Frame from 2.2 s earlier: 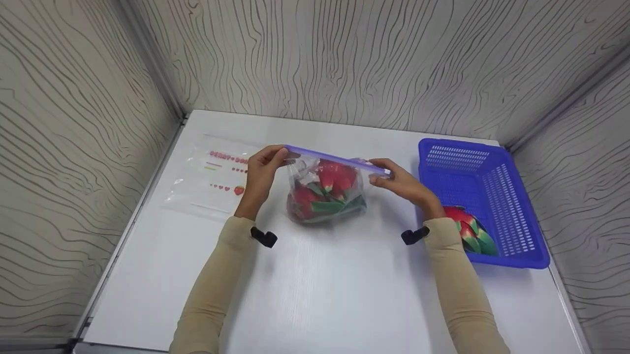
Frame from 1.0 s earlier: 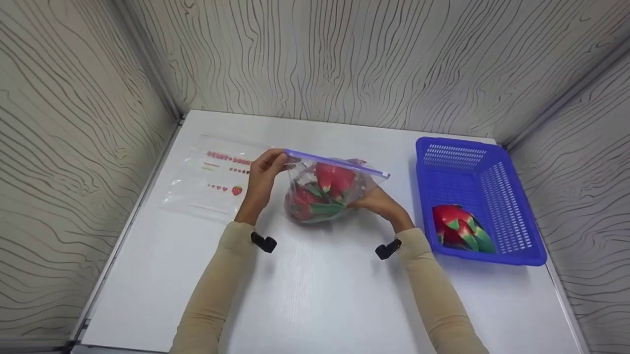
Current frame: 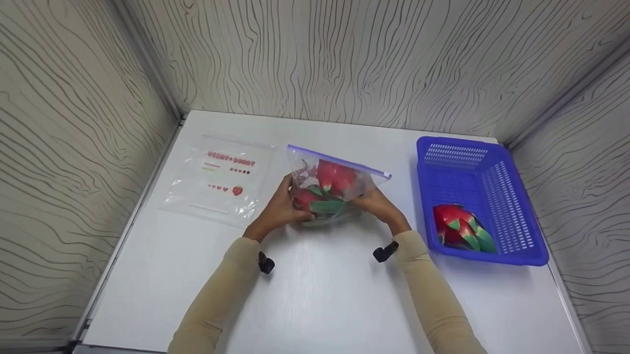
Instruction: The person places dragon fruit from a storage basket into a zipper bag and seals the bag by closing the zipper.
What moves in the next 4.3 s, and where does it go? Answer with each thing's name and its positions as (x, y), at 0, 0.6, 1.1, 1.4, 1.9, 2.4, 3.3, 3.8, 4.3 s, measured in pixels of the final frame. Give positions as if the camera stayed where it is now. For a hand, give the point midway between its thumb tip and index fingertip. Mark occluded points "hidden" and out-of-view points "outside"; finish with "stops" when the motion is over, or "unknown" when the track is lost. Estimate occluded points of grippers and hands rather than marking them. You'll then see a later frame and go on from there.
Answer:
purple-zipper bag filled with dragon fruit: (330, 189) (330, 181) (335, 176) (341, 170) (348, 163) (350, 156) (348, 156) stops
left hand: (315, 203) (313, 196) (319, 188) (326, 187) (334, 177) (335, 171) (333, 170) (331, 171) (328, 171)
right hand: (355, 191) (358, 185) (367, 183) (374, 180) (381, 173) (380, 164) stops

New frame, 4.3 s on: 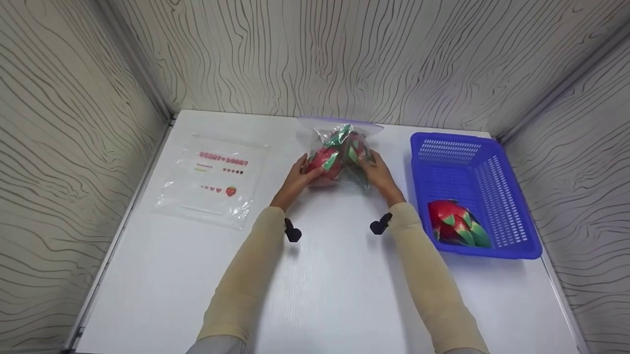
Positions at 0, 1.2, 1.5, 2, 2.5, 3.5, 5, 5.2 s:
clear zipper bag with strawberry print: (213, 179) (213, 179) (213, 179) (213, 179) (213, 179) (229, 183) (238, 182) (238, 179)
left hand: (322, 169) (275, 167) (252, 168) (216, 174) (193, 185) (188, 190) (204, 178) (206, 175)
right hand: (372, 161) (358, 168) (334, 174) (300, 188) (283, 194) (279, 200) (290, 191) (293, 190)

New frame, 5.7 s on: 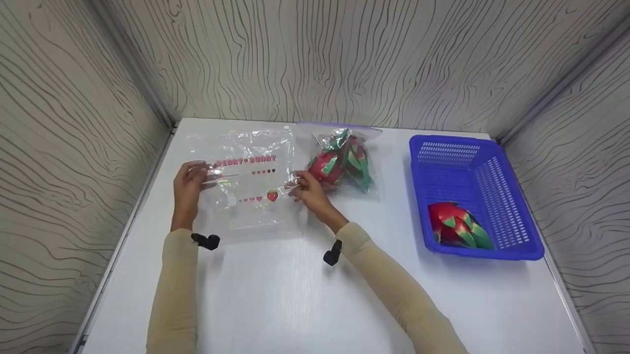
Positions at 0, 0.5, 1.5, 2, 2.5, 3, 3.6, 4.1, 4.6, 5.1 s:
clear zipper bag with strawberry print: (246, 181) (257, 179) (284, 175) (296, 172) (302, 169) (307, 169) (310, 169) (310, 170) (306, 167) (309, 162)
left hand: (214, 175) (223, 168) (255, 160) (268, 157) (275, 147) (269, 138) (312, 145) (317, 151) (320, 152) (335, 164)
right hand: (300, 192) (304, 184) (326, 168) (337, 167) (344, 168) (340, 171) (337, 171) (329, 179) (339, 176) (332, 160)

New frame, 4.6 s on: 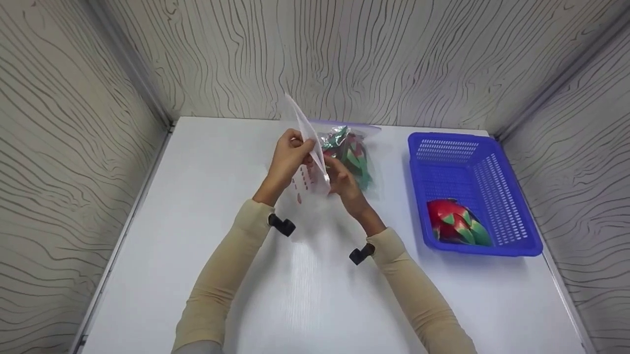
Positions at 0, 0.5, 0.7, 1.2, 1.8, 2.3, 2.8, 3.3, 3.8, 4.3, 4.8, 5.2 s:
left hand: (319, 150) (334, 162) (333, 163) (326, 162) (297, 153) (293, 151) (302, 151) stops
right hand: (338, 174) (331, 157) (333, 159) (335, 164) (351, 161) (355, 164) (344, 165) (346, 160) (358, 157) (372, 156) (392, 159) (407, 164)

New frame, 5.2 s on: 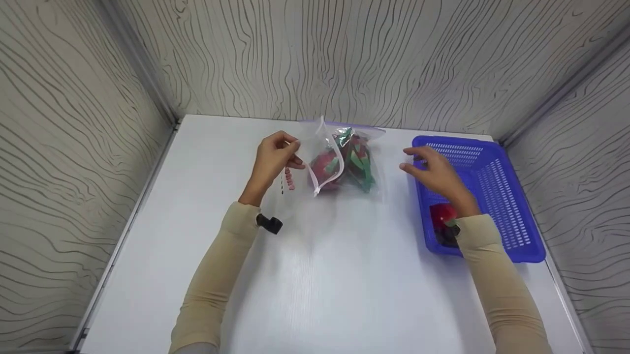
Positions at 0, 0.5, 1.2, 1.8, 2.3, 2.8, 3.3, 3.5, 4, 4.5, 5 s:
right hand: (410, 167) (426, 172) (443, 183) (452, 195) (451, 205) (449, 215) (449, 223) stops

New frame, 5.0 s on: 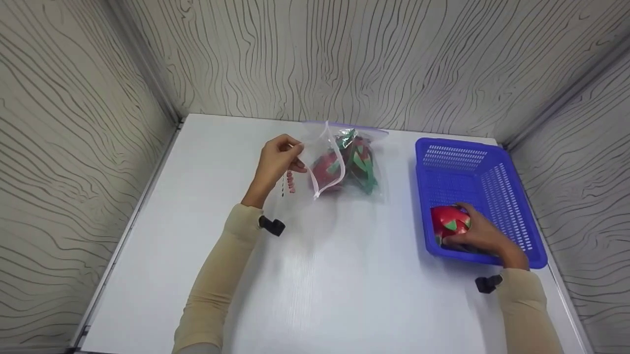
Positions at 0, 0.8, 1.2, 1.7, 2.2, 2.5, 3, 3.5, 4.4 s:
red and green dragon fruit: (455, 224) (454, 222) (453, 220) (453, 213) (452, 205) (453, 199) (453, 191) (453, 183) (429, 165)
right hand: (455, 229) (456, 224) (455, 224) (456, 218) (459, 210) (460, 206) (461, 197) (459, 189) (434, 172)

